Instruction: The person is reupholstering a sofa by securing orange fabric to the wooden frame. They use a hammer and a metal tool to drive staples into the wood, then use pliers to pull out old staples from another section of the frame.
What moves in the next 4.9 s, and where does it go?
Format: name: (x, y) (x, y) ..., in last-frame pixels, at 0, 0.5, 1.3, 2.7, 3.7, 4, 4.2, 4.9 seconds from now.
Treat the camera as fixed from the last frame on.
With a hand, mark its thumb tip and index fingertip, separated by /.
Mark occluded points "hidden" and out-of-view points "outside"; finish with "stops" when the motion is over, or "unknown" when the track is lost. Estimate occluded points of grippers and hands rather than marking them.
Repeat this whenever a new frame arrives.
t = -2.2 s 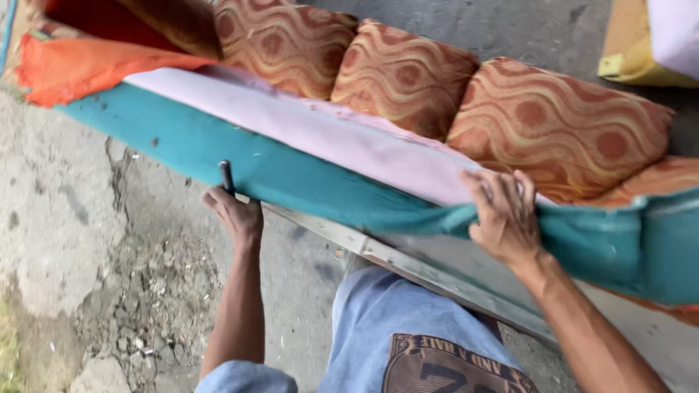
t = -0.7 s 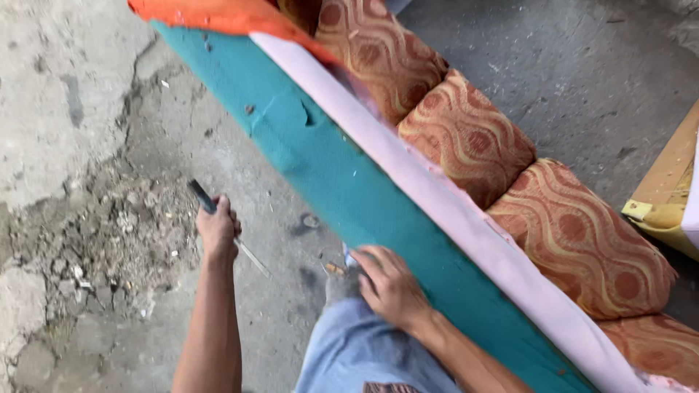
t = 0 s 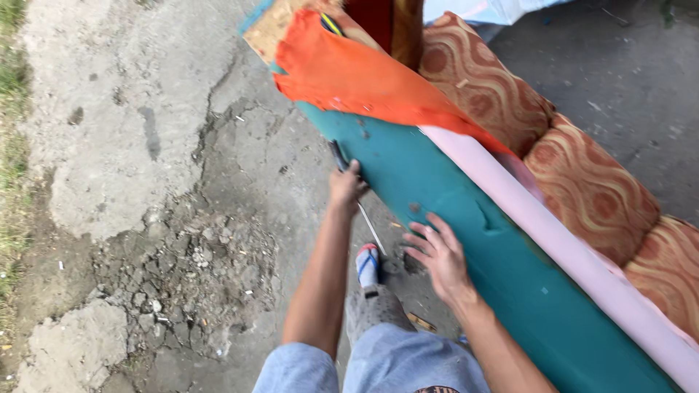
black-handled screwdriver: (353, 189) (360, 175) (388, 119) (315, 144) (315, 69) (314, 61) (327, 41) (360, 69)
teal foam sheet: (481, 240) (484, 243) (511, 263) (490, 236) (424, 183) (413, 164) (400, 125) (419, 98)
orange fabric piece: (366, 82) (366, 82) (366, 82) (366, 82) (397, 103) (389, 99) (401, 89) hidden
left hand: (359, 152)/(363, 158) (363, 156)/(361, 156) (411, 98)/(398, 98) (329, 104)/(323, 120) (322, 75)/(317, 72) (319, 73)/(314, 69) (334, 49)/(324, 29) (375, 70)/(367, 60)
right hand: (424, 232)/(423, 216) (407, 243)/(419, 212) (432, 243)/(476, 196) (405, 225)/(407, 177) (326, 174)/(319, 148) (309, 127)/(310, 107) (319, 102)/(317, 80) (388, 102)/(396, 49)

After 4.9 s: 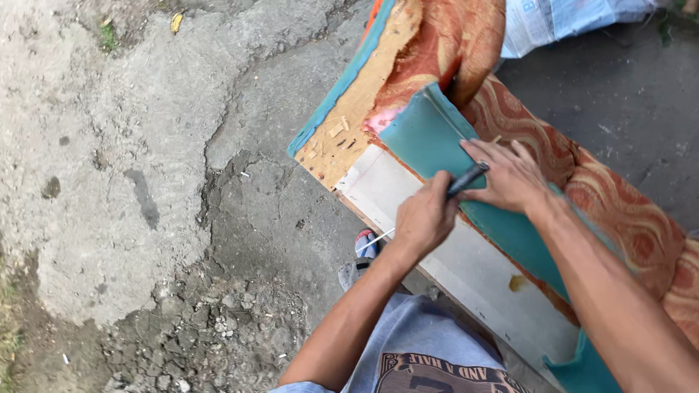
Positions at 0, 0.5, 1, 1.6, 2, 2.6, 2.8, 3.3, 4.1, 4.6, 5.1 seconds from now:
black-handled screwdriver: (442, 194) (452, 180) (458, 204) (480, 225) (477, 216) (509, 257) (546, 345) (570, 312) (577, 379) outside outside
teal foam sheet: (508, 218) (542, 243) (553, 260) (538, 295) (530, 293) (586, 291) (611, 303) (633, 322) (692, 381) outside outside
left hand: (461, 197)/(449, 184) (451, 190)/(445, 179) (469, 218)/(456, 206) (496, 247)/(498, 224) (489, 244)/(489, 219) (516, 273)/(512, 259) (548, 343)/(573, 335) (583, 325)/(623, 330) (580, 370)/(608, 381) outside outside
right hand: (456, 205)/(461, 149) (498, 280)/(528, 248) (515, 290)/(527, 248) outside/(541, 391) outside outside outside outside outside outside outside

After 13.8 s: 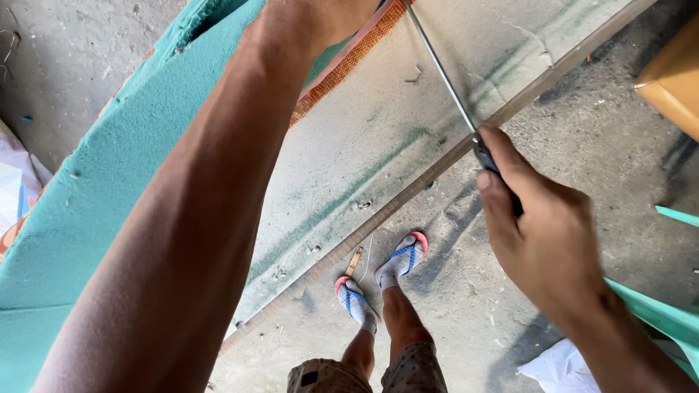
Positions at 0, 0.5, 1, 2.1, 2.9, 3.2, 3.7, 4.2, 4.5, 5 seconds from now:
black-handled screwdriver: (470, 126) (475, 123) outside (506, 106) (536, 127) (613, 58) outside outside outside outside
teal foam sheet: hidden hidden (125, 181) (116, 181) (169, 56) (178, 47) (193, 33) outside stops
blue and yellow long-nose pliers: hidden hidden hidden hidden hidden hidden hidden (535, 51) outside hidden
right hand: (476, 182)/(481, 133) (480, 164)/(481, 112) outside (526, 180)/(523, 112) (541, 212)/(547, 170) (567, 143)/(575, 120) (529, 34)/outside (519, 56)/(572, 9) outside unknown

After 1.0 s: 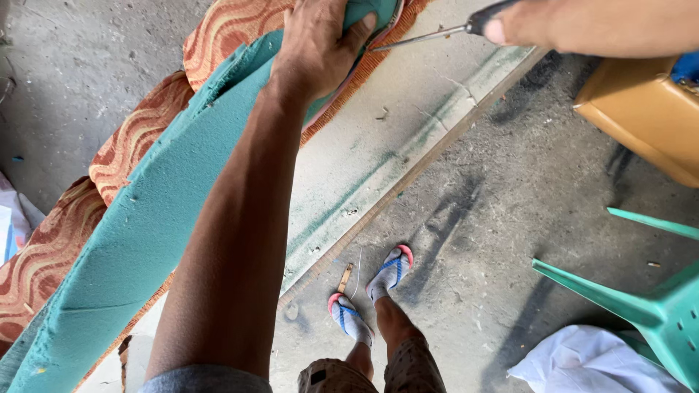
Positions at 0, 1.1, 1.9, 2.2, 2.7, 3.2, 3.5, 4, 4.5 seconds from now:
black-handled screwdriver: (464, 27) (444, 135) (479, 140) (517, 90) outside (475, 4) outside outside outside
teal foam sheet: (158, 207) (155, 207) (199, 112) (207, 106) (219, 97) (243, 71) stops
blue and yellow long-nose pliers: hidden hidden hidden hidden hidden (469, 95) outside hidden hidden
left hand: (372, 19)/outside (372, 25)/outside (400, 115)/(403, 70) unknown
right hand: (503, 43)/(527, 43) (470, 188)/(464, 139) (485, 212)/(488, 180) (497, 159)/(503, 143) (462, 84)/(481, 62) (459, 98)/(490, 66) (499, 46)/(523, 17) unknown

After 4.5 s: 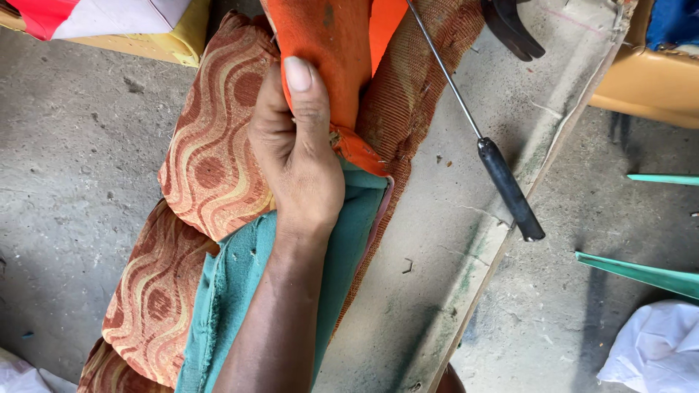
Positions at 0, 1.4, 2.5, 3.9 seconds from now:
orange fabric piece: (333, 55) (352, 95) (341, 76) (351, 98)
blue and yellow long-nose pliers: hidden hidden (403, 236) (503, 145)
left hand: (300, 75)/(330, 104) (322, 61)/(351, 96) (297, 56)/(334, 92) (319, 60)/(345, 66)

